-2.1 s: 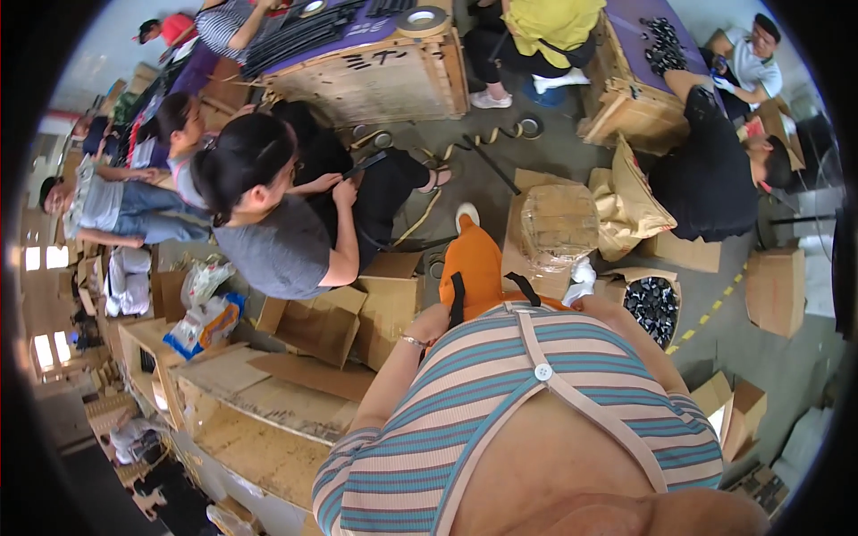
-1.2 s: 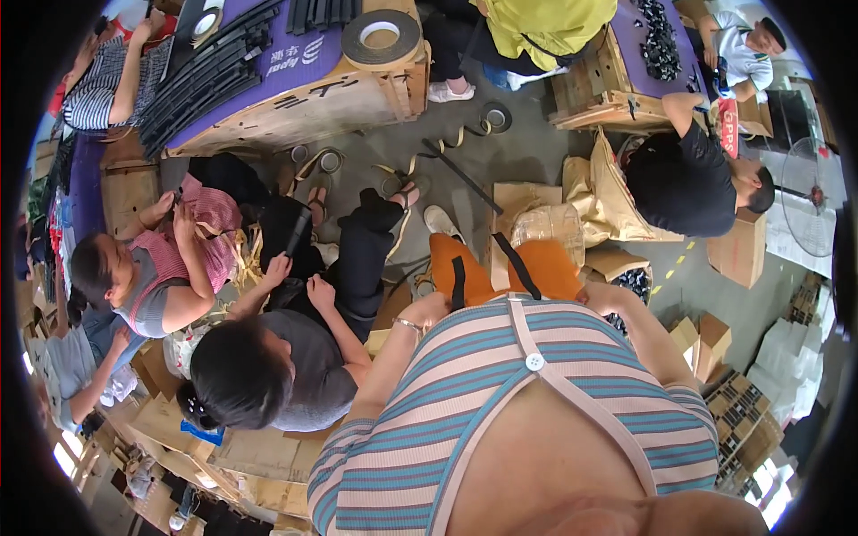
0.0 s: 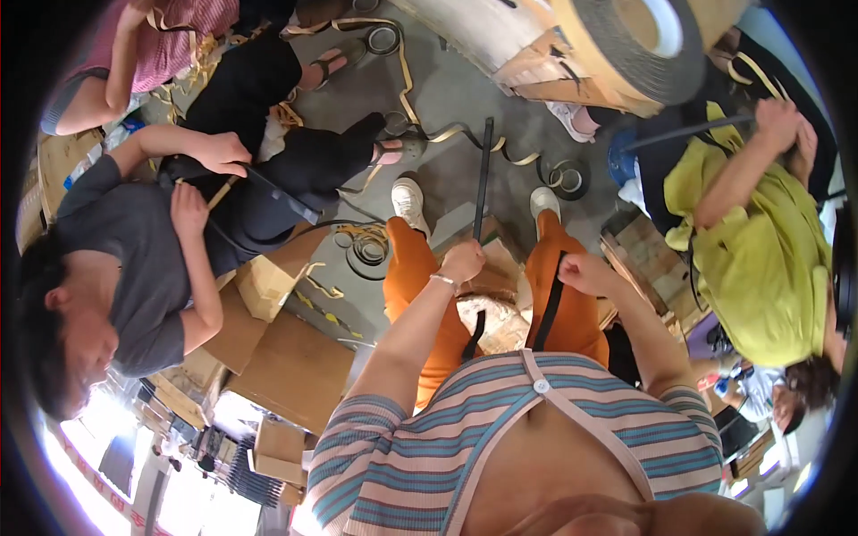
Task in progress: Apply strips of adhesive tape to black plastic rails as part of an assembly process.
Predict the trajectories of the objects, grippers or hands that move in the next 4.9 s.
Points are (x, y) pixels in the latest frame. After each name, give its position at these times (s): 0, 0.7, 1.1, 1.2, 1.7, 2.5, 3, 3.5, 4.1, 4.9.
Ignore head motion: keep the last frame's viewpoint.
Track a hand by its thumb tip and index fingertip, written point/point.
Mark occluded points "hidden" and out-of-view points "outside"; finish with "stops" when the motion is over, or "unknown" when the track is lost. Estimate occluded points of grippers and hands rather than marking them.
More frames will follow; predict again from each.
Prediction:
black plastic rail: (481, 194) (492, 201) (486, 198) (483, 202) (456, 217) (446, 271) (401, 176) (448, 154) (538, 174) (528, 185)
black adhesive tape strip with yellow backing: (436, 137) (446, 145) (482, 117) (488, 114) (538, 200) (565, 179) (489, 297) (478, 313) (495, 260) (484, 300)
left hand: (484, 258)/(479, 254) (492, 239)/(481, 234) (486, 215)/(481, 215) (487, 230)/(482, 233) (455, 276)/(455, 286) (399, 375)/(394, 373) (446, 303)/(452, 297) (461, 298)/(463, 293) (496, 318)/(501, 311) (492, 333)/(497, 329)
right hand: (562, 277)/(566, 276) (452, 140)/(449, 134) (486, 115)/(485, 113) (497, 115)/(496, 113) (538, 201)/(534, 194) (556, 190)/(556, 172) (503, 299)/(503, 296) (485, 303)/(480, 295) (528, 255)/(505, 237) (503, 301)/(483, 282)

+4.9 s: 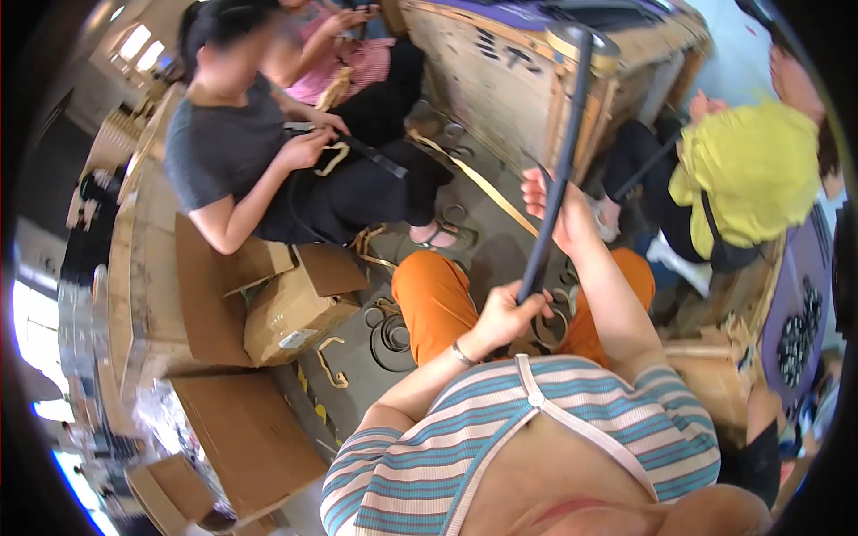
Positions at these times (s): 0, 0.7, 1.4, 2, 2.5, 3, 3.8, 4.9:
black plastic rail: (559, 188) (572, 184) (573, 196) (544, 179) (496, 159) (473, 156) (483, 172) (478, 160)
black adhesive tape strip with yellow backing: (531, 228) (539, 230) (539, 234) (554, 226) (572, 180) (554, 172) (513, 191) (508, 193)
left hand: (540, 296)/(547, 298) (551, 302)/(557, 304) (546, 304)/(551, 307) (535, 293)/(542, 297) (503, 255)/(506, 240) (467, 234)/(487, 228) (465, 239)/(485, 235) (466, 241)/(480, 235)
right hand: (548, 174)/(529, 174) (581, 206)/(554, 188) (573, 204)/(539, 187) (569, 190)/(552, 185) (580, 159)/(562, 156) (563, 166)/(549, 184) (513, 183)/(515, 193) (487, 186)/(497, 197)

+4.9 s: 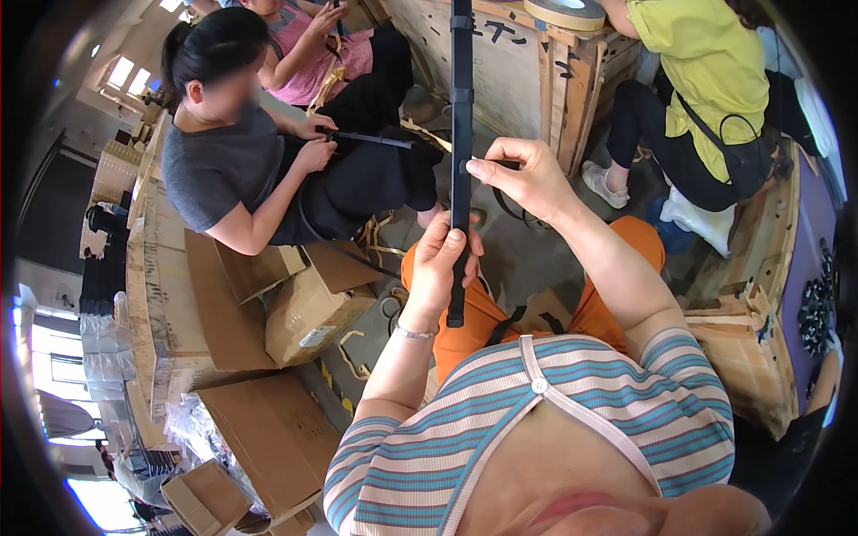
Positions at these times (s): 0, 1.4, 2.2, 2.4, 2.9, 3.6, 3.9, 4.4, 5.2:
black plastic rail: (461, 141) (462, 146) (473, 144) (479, 125) (490, 88) (478, 108) (485, 115) (489, 115) (502, 114)
black adhesive tape strip with yellow backing: (496, 172) (492, 180) (492, 171) (496, 160) (493, 134) (498, 144) (500, 153) (498, 160) (503, 169)
left hand: (458, 225)/(473, 217) (460, 231)/(474, 224) (453, 206)/(480, 212) (455, 183)/(473, 190) (465, 149)/(468, 152) (450, 155)/(467, 165) (454, 161)/(479, 176) (455, 169)/(470, 176) (465, 170)/(488, 179)
right hand: (471, 167)/(485, 176) (465, 180)/(483, 192) (495, 167)/(492, 175) (498, 156)/(496, 160) (497, 126)/(501, 132) (500, 143)/(504, 129) (501, 150)/(505, 153) (501, 158)/(508, 163) (503, 165)/(513, 155)

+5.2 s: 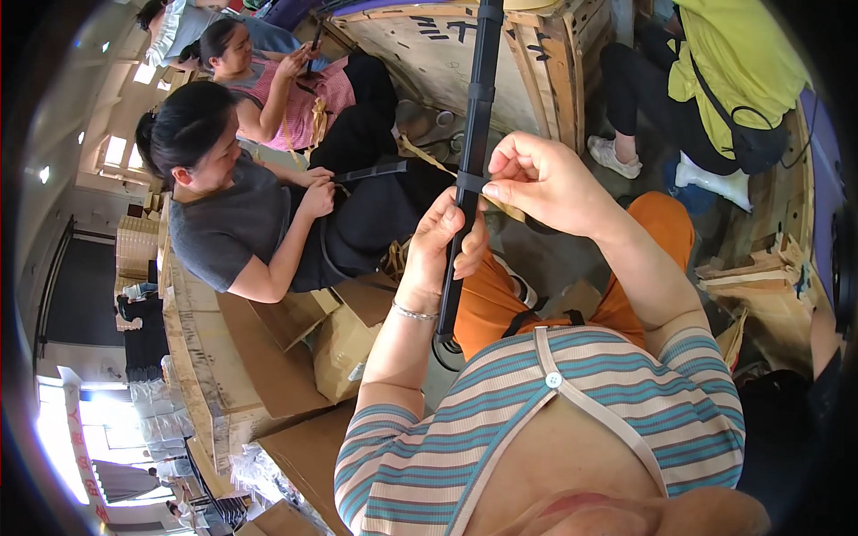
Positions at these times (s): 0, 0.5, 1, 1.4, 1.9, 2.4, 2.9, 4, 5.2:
black plastic rail: (476, 134) (480, 136) (463, 137) (442, 168) (419, 139) (442, 138) (417, 149) (425, 151) (480, 172)
black adhesive tape strip with yellow backing: (492, 192) (493, 193) (481, 190) (458, 199) (452, 182) (463, 184) (459, 170) (487, 211) (471, 146)
left hand: (452, 205)/(480, 206) (456, 205)/(484, 207) (471, 209)/(476, 204) (458, 216)/(465, 218) (422, 207)/(455, 205) (435, 205)/(468, 206) (475, 196)/(450, 189) (487, 223)/(463, 214) (495, 284)/(496, 278)
right hand: (491, 188)/(499, 174) (491, 187)/(501, 176) (483, 186)/(489, 174) (462, 192)/(473, 181) (449, 165)/(462, 175) (458, 172)/(455, 173) (491, 150)/(456, 142) (506, 217)/(498, 198) (476, 151)/(467, 159)

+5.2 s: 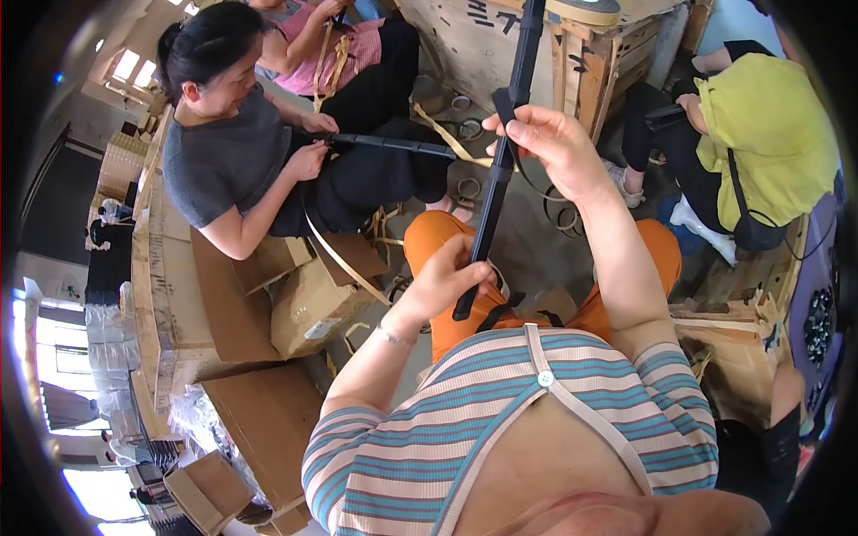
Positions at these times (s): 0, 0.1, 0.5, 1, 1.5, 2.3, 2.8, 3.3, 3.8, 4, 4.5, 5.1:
black plastic rail: (507, 147) (500, 147) (464, 135) (472, 126) (469, 124) (466, 112) (457, 86) (467, 108) (493, 115) (501, 115) (506, 120) (447, 115)
black adhesive tape strip with yellow backing: (507, 121) (501, 124) (476, 191) (472, 182) (470, 182) (466, 173) (462, 176) (478, 174) (482, 187) (488, 189) (489, 194) (471, 195)
left hand: (492, 260)/(492, 256) (461, 267)/(467, 274) (428, 202)/(462, 224) (424, 197)/(461, 217) (426, 198)/(463, 218) (424, 195)/(460, 211) (424, 197)/(457, 214) (421, 191)/(454, 210) (445, 199)/(455, 240) (451, 203)/(451, 251) (458, 224)/(474, 250) (444, 206)/(451, 210)
right hand: (511, 126)/(498, 131) (508, 126)/(493, 131) (481, 184)/(491, 198) (466, 180)/(490, 194) (465, 178)/(493, 192) (462, 171)/(491, 186) (459, 173)/(477, 187) (480, 170)/(483, 184) (486, 188)/(483, 189) (492, 196)/(484, 188) (490, 203)/(486, 196) (482, 206)/(485, 194)

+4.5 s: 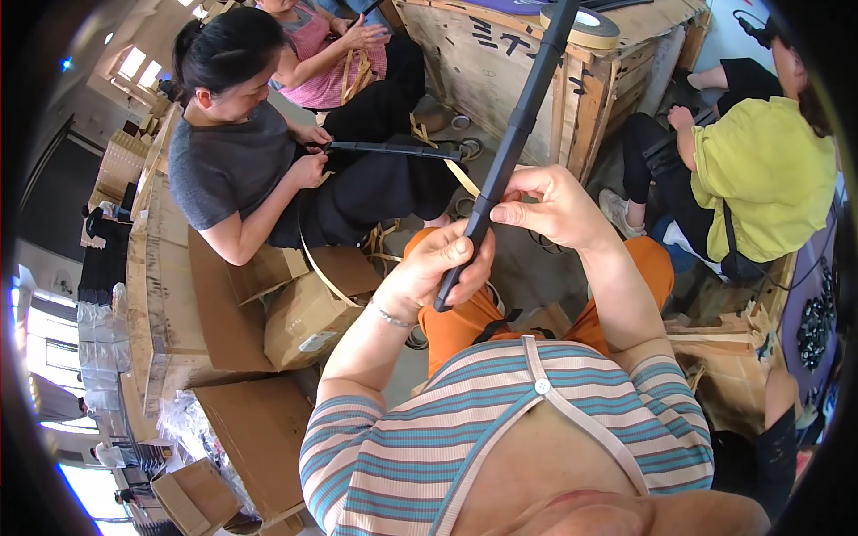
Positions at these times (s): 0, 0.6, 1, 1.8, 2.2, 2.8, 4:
black plastic rail: (513, 138) (457, 132) (456, 140) (474, 143) (502, 145) (487, 144) (424, 69)
black adhesive tape strip with yellow backing: (495, 208) (477, 208) (465, 213) (460, 203) (487, 208) (492, 207) (656, 113)
left hand: (466, 234)/(479, 260) (451, 218)/(458, 223) (438, 226)/(457, 231) (467, 223)/(455, 218) (473, 225)/(458, 213) (465, 220)/(477, 230) (417, 171)/(464, 190)
right hand: (495, 216)/(491, 209) (487, 218)/(491, 208) (472, 217)/(481, 218) (462, 206)/(470, 207) (493, 210)/(503, 218) (494, 214)/(506, 222) (685, 84)/(683, 95)

